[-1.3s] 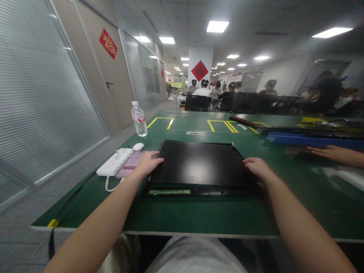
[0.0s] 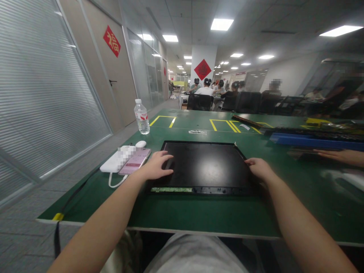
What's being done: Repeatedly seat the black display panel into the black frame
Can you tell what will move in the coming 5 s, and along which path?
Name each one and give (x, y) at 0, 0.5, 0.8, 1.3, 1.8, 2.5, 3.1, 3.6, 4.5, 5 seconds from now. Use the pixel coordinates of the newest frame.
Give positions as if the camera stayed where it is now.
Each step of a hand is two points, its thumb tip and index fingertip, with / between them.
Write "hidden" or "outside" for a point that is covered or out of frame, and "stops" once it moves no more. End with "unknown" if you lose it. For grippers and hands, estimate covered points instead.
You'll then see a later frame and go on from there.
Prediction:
left hand: (172, 171)/(173, 158) (173, 186)/(182, 168) (174, 187)/(183, 169) (174, 186)/(184, 170) (175, 187)/(186, 174) (176, 172)/(179, 164) (156, 163)/(164, 161) (156, 163)/(164, 159) (157, 164)/(165, 158) (160, 159)/(165, 150)

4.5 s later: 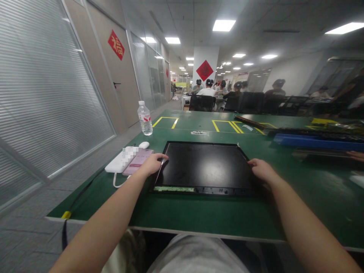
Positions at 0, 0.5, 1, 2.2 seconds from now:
left hand: (160, 165)/(168, 159) (163, 159)/(167, 150) (166, 154)/(165, 147) (170, 156)/(168, 155)

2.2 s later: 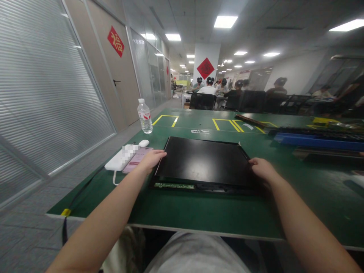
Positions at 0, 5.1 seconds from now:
black display panel: (205, 161) (263, 151)
left hand: (169, 154)/(168, 154) (191, 189)/(189, 183)
right hand: (253, 169)/(247, 164) (277, 162)/(283, 159)

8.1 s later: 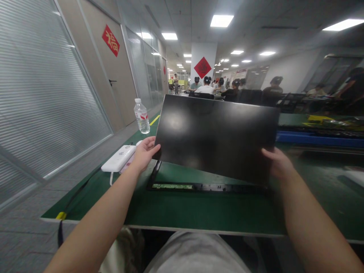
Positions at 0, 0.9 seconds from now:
black display panel: (216, 138) (210, 150)
left hand: (162, 146)/(158, 139) (171, 156)/(166, 147)

